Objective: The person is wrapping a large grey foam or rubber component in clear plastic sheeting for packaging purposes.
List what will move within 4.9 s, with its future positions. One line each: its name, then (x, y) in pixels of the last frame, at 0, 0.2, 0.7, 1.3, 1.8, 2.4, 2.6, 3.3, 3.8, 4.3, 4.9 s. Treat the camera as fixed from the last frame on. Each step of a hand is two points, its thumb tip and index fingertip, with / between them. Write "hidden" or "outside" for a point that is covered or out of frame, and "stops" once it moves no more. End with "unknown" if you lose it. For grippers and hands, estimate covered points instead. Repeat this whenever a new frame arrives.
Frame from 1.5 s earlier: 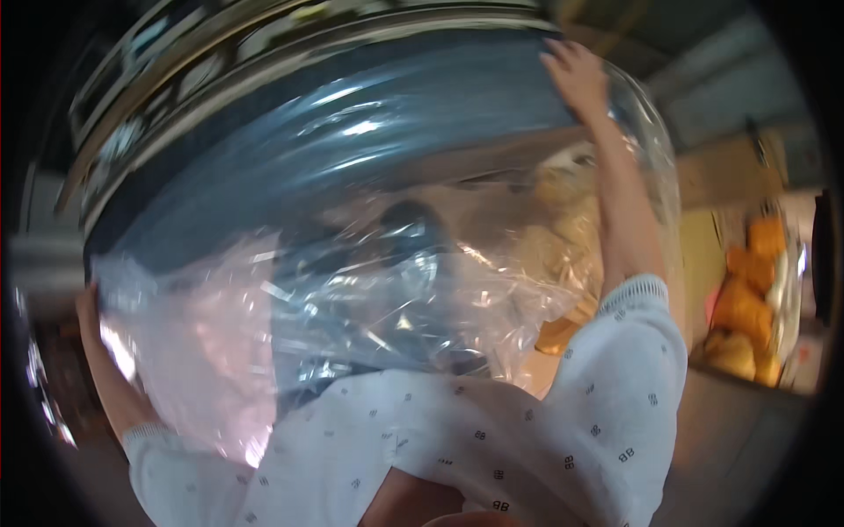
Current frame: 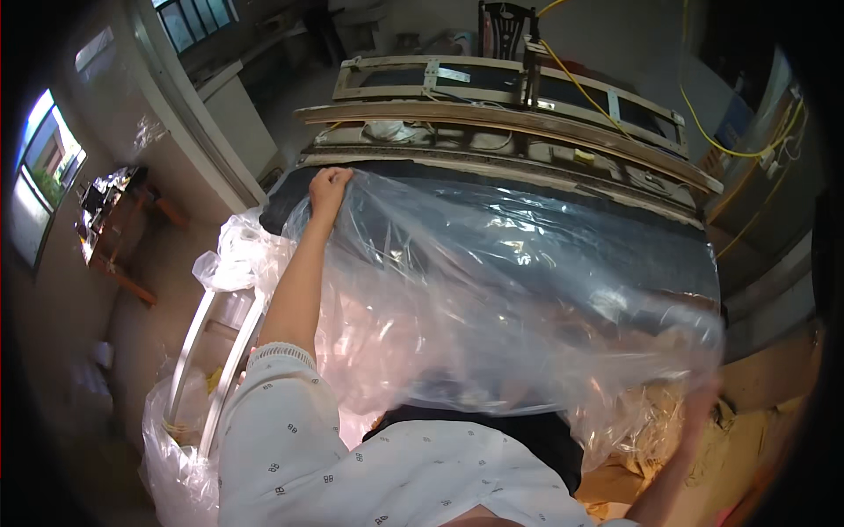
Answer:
large clear plastic sheet: (501, 303) (542, 307) (560, 324) (541, 319) (534, 329) (539, 301) (521, 292) (513, 287) (528, 284) (516, 280) (511, 347)
left hand: (354, 171)/(351, 171) (370, 171)/(366, 172) (336, 184)/(332, 182) (295, 190)/(293, 188) (221, 221)/(225, 213) (221, 191)/(227, 185) (278, 170)/(276, 169) (307, 141)/(301, 143) (290, 145)/(295, 150) (212, 152)/(215, 149) (194, 236)/(191, 231)
right hand: (722, 358)/(731, 333) (750, 359)/(750, 340) (726, 345)/(718, 347) (676, 281)/(684, 266) (670, 265)/(674, 258) (716, 213)/(716, 213) (692, 215)/(695, 216) (684, 210)/(693, 217) (707, 212)/(707, 220) (668, 229)/(666, 230) (624, 265)/(624, 256)

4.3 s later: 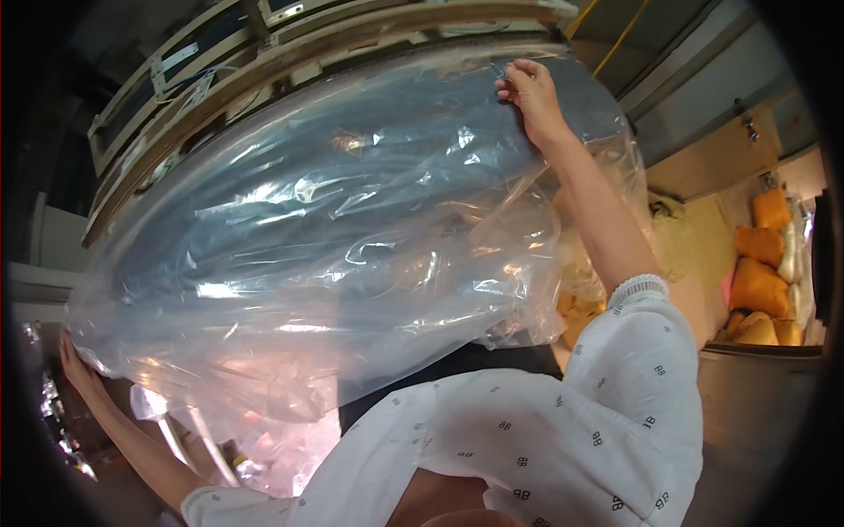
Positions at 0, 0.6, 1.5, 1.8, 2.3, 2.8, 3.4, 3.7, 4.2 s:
large clear plastic sheet: (350, 237) (400, 294) (493, 262) (484, 271) (438, 301) (426, 316) (461, 300) (469, 239) (439, 274)
left hand: (65, 335)/(66, 326) (115, 405)/(111, 403) (485, 147)/(488, 135) (453, 131)/(456, 125) (85, 297)/(85, 288) (111, 268)/(109, 267) (107, 268)/(106, 266) (109, 281)/(106, 282) (108, 289)/(107, 290)
right hand: (514, 65)/(512, 66) (464, 153)/(459, 139) (537, 190)/(501, 156) (533, 128)/(531, 114) (569, 245)/(566, 239) (591, 229)/(580, 200) (686, 189)/(691, 176) (698, 109)/(715, 94) (625, 143)/(627, 129)

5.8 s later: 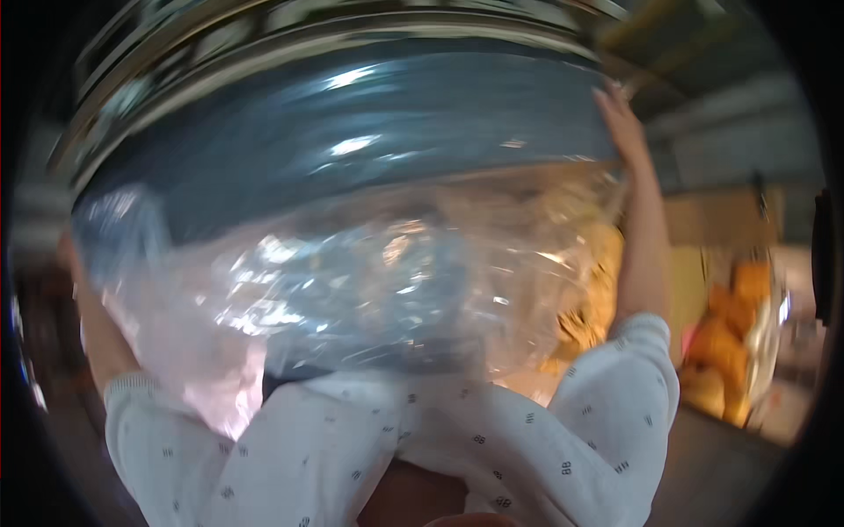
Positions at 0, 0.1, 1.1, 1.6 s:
large clear plastic sheet: (363, 237) (342, 244) (211, 279) (305, 293)
left hand: (64, 233)/(66, 234) (67, 211)/(67, 213) (70, 205)/(70, 206) (79, 196)/(82, 212)
right hand: (589, 95)/(592, 82) (616, 99)/(608, 94) (607, 134)/(614, 62) (484, 213)/(545, 148)

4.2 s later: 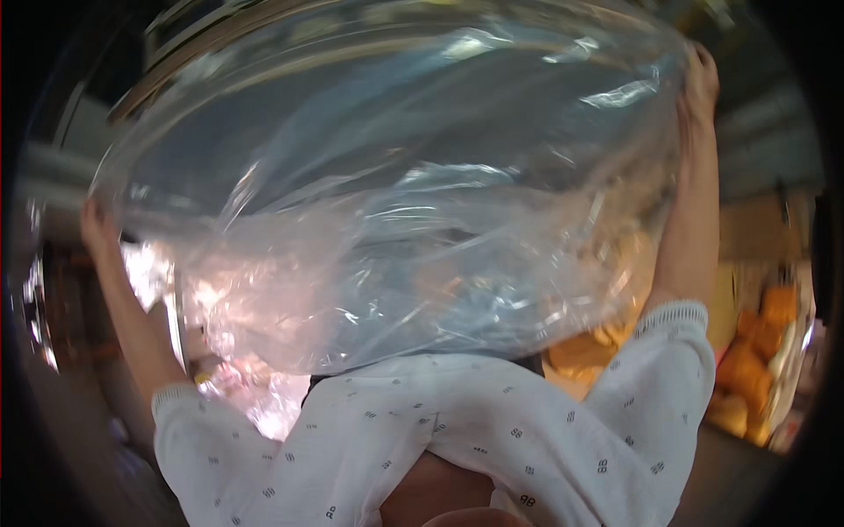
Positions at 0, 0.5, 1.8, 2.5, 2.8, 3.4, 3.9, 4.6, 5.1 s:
large clear plastic sheet: (396, 211) (380, 186) (318, 181) (282, 215) (326, 221) (400, 224) (203, 352) (221, 330) (221, 345)
left hand: (95, 198)/(100, 191) (163, 118)/(164, 120) (113, 149)/(122, 146) (107, 217)/(110, 209) (100, 243)/(108, 231) (113, 219)/(115, 219) (75, 290)/(65, 281) (155, 288)/(165, 284) (165, 303)/(166, 298)
right hand: (688, 47)/(683, 43) (639, 67)/(641, 67) (655, 59)/(658, 61) (655, 137)/(658, 129) (635, 163)/(637, 150) (669, 276)/(671, 266) (257, 200)/(223, 145) (162, 251)/(184, 272) (162, 292)/(170, 284)

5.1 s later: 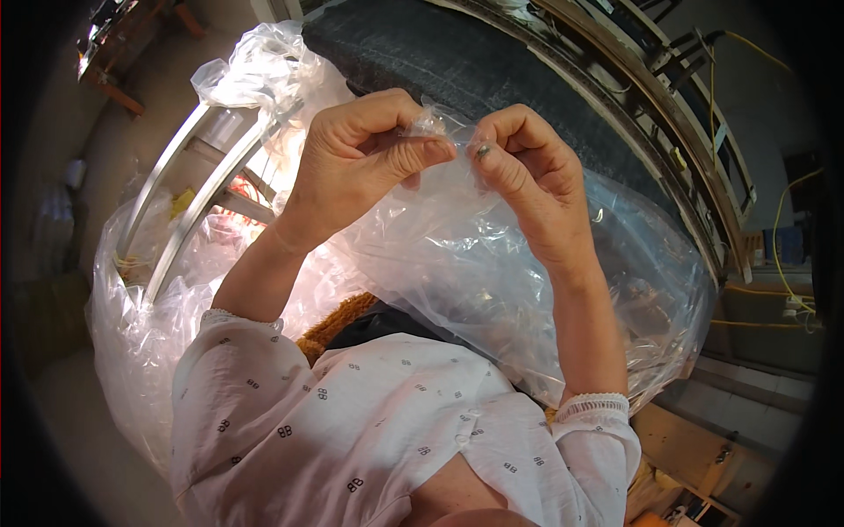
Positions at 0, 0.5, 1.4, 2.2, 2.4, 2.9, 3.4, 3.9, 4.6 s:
large clear plastic sheet: (501, 270) (504, 279) (502, 283) (510, 281) (522, 285) (530, 286) (536, 259) (564, 309) (650, 324)
left hand: (442, 158)/(437, 152) (417, 151)/(454, 134) (398, 176)/(419, 165) (391, 156)/(403, 162) (427, 140)/(414, 127) (431, 144)/(424, 109) outside (593, 137)/(592, 125) (605, 170)/(598, 162)
right hand: (479, 155)/(482, 155) (453, 178)/(481, 178) (448, 156)/(442, 157) (476, 145)/(459, 157) (469, 150)/(461, 150) (479, 161)/(474, 157) (634, 380)/(642, 375) (569, 404)/(574, 389) (743, 377)/(749, 376)

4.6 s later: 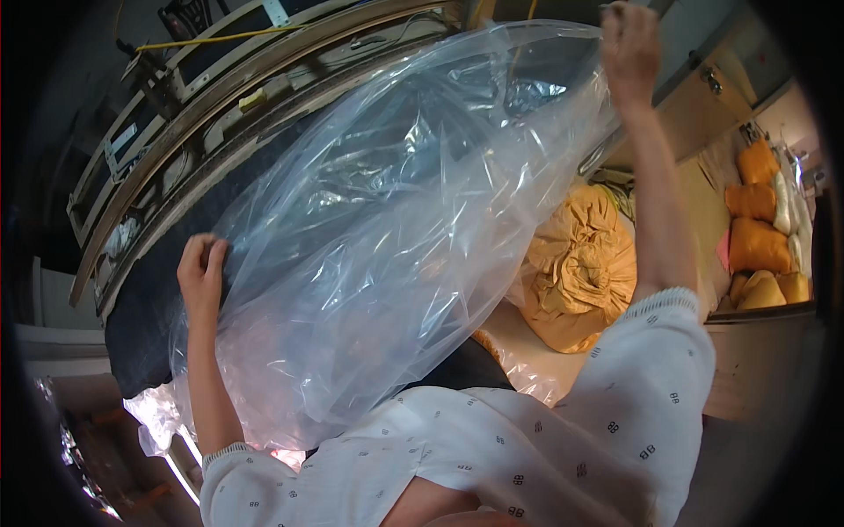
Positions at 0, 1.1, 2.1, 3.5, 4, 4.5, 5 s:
large clear plastic sheet: (382, 237) (309, 302) (326, 305) (305, 267) (304, 261) (298, 298) (309, 368)
left hand: (214, 243)/(210, 246) (158, 323)/(158, 325) (193, 410)/(187, 406) (145, 233)/(146, 248) (144, 236)/(144, 238) (123, 308)/(117, 302) (333, 253)/(330, 218)
right hand: (599, 33)/(604, 21) (352, 124)/(390, 161) (331, 117)/(336, 107) (396, 44)/(416, 43) (398, 40)/(418, 44) (388, 128)/(380, 143) (384, 267)/(341, 238)

